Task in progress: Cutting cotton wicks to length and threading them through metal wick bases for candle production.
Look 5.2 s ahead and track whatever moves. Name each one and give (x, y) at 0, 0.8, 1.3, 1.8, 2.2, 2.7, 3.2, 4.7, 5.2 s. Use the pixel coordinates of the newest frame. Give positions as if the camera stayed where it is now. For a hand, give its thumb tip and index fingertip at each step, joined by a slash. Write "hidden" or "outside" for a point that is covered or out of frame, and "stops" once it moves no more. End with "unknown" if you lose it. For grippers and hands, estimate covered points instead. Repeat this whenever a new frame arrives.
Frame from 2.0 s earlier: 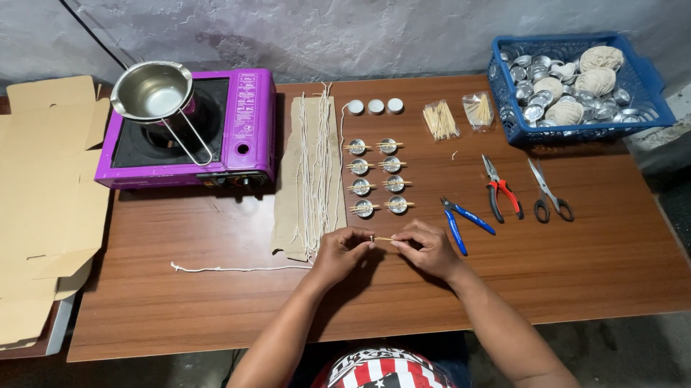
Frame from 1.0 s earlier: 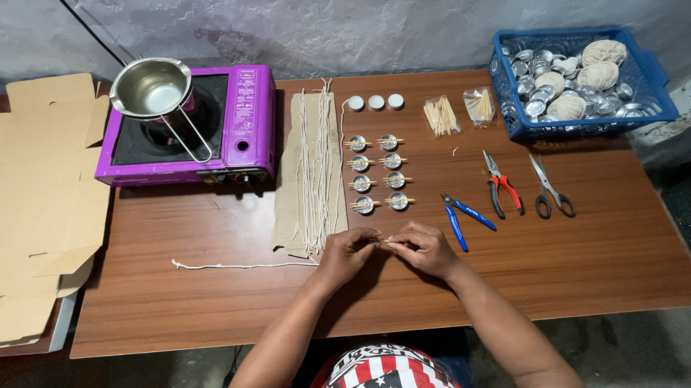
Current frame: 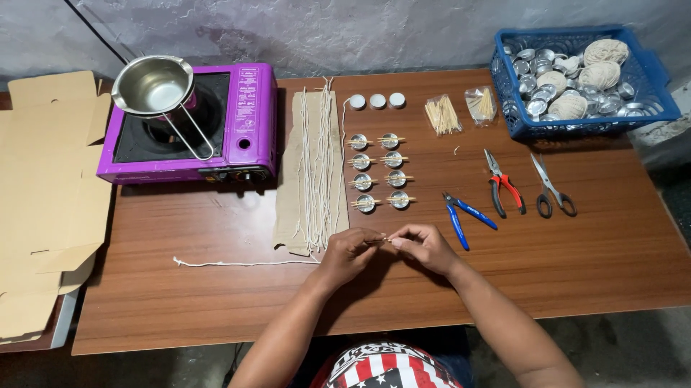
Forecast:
left hand: (377, 246)/(383, 240) (378, 247)/(384, 242) (379, 249)/(385, 244) (380, 244)/(381, 237) (375, 245)/(379, 241) (377, 247)/(378, 240) (374, 245)/(376, 238) (372, 237)/(375, 224) (371, 236)/(373, 223)
right hand: (392, 240)/(389, 239) (395, 241)/(396, 242) (396, 242)/(400, 244) (399, 240)/(401, 241) (397, 240)/(398, 241) (398, 240)/(397, 240) (399, 241)/(397, 238) (527, 88)/(524, 92) (508, 104)/(510, 110)

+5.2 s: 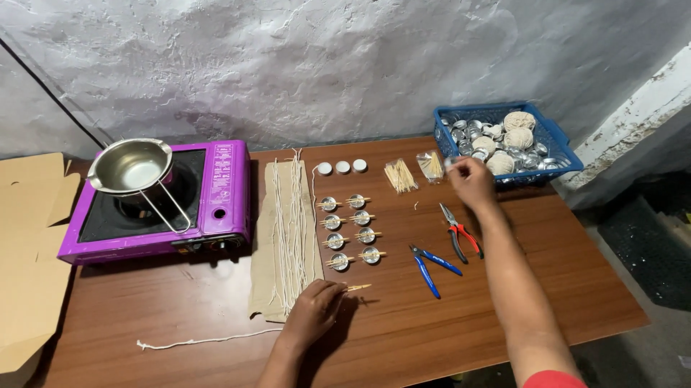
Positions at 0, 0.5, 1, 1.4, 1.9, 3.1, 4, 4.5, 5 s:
wooden toothpick wick holder: (356, 288) (357, 291) (358, 291) (358, 291) (357, 292) (361, 278) (385, 199) stops
aluminium tealight cup: (450, 165) (386, 198) stops
left hand: (344, 296)/(345, 283) (347, 299)/(347, 287) (350, 300)/(348, 288) (349, 300)/(348, 288) (347, 300)/(346, 287) (343, 298)/(344, 279) (354, 305)/(355, 301) stops
right hand: (449, 168)/(452, 172) (382, 202)/(386, 206) (380, 204)/(385, 203) (379, 206)/(383, 196) (378, 207)/(383, 193) (373, 278)/(370, 276) (394, 199)/(393, 196) stops

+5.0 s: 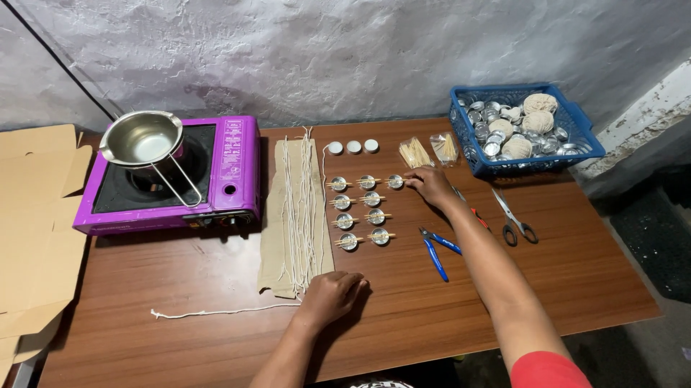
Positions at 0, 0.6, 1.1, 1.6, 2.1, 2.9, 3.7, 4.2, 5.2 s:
black-handled scissors: (512, 218) (512, 218) (510, 216) (514, 219) (518, 215) (482, 225) (373, 316) (358, 314) (357, 315)
long white cotton wick string: (238, 311) (238, 311) (238, 311) (249, 306) (255, 302) (258, 306) (258, 312) stops
left hand: (363, 283)/(362, 280) (309, 266)/(316, 259) (302, 298)/(302, 295) (323, 306)/(318, 308) (330, 305)/(328, 303) (340, 297)/(336, 296) (337, 295)/(335, 292) (340, 298)/(334, 299) (341, 297)/(337, 300)
right hand: (406, 182)/(404, 175) (456, 212)/(451, 206) (505, 226)/(500, 223) (528, 230)/(525, 224) (517, 230)/(520, 222) (475, 245)/(485, 229) (374, 335)/(376, 330) (356, 331)/(358, 326) (354, 332)/(358, 328)

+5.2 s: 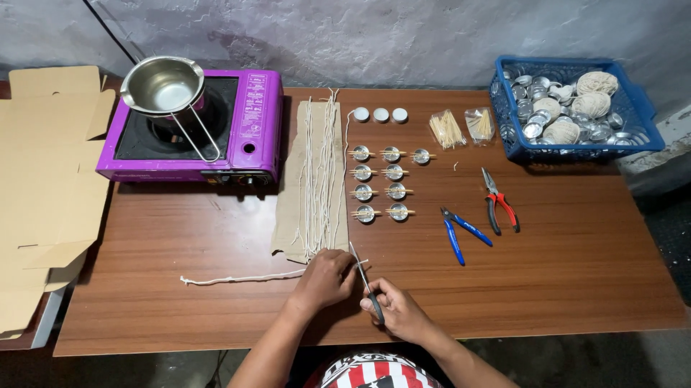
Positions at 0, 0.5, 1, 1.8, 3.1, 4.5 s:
black-handled scissors: (368, 288) (372, 290) (373, 290) (526, 201) (534, 201) (534, 201)
long white cotton wick string: (272, 277) (274, 277) (273, 275) (257, 271) stops
left hand: (353, 268)/(349, 270) (355, 269)/(350, 273) (356, 267)/(349, 272) (365, 278)/(363, 258) (372, 248)/(373, 240) (364, 247)/(366, 238)
right hand: (363, 303)/(367, 299) (365, 305)/(369, 303) (365, 307)/(369, 303) (527, 222)/(532, 202) (498, 182)/(501, 168) (457, 155)/(461, 152)

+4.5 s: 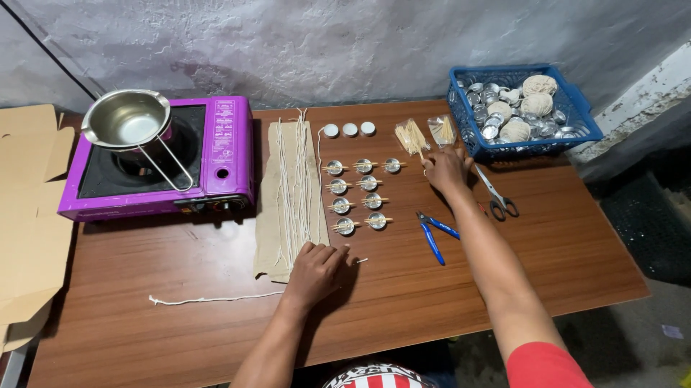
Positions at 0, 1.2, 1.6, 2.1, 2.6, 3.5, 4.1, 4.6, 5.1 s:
pair of wooden toothpicks: (421, 156) (393, 212) (357, 260) (356, 259) (360, 259) (349, 258) (349, 250) stops
right hand: (425, 162)/(429, 159) (401, 224)/(397, 219) (365, 271)/(361, 263) (363, 261)/(358, 257) (366, 260)/(363, 258) (398, 225)/(396, 223) (425, 212)/(426, 210) (399, 235)/(401, 234) (365, 274)/(358, 267)

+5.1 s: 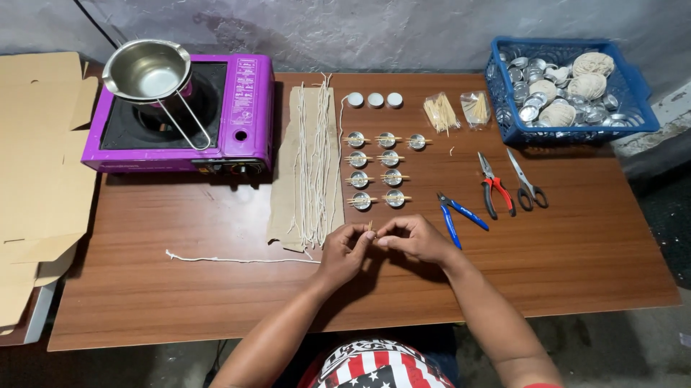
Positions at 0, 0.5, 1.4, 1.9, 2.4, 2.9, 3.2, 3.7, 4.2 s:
pair of wooden toothpicks: (370, 228) (356, 226) (378, 229) (377, 237) (378, 237) (379, 234) (372, 229) (374, 232) (374, 237)
left hand: (372, 233)/(373, 231) (359, 224)/(363, 228) (378, 236)/(378, 229) (381, 241)/(379, 233) (382, 241)/(380, 233) (379, 239)/(377, 231) (369, 235)/(369, 229) stops
right hand: (380, 250)/(375, 242) (395, 219)/(402, 212) (378, 230)/(376, 220) (373, 234)/(373, 228) (374, 235)/(373, 228) (374, 231)/(374, 226) (380, 230)/(378, 223) (376, 241)/(374, 236) (376, 244)/(374, 238)

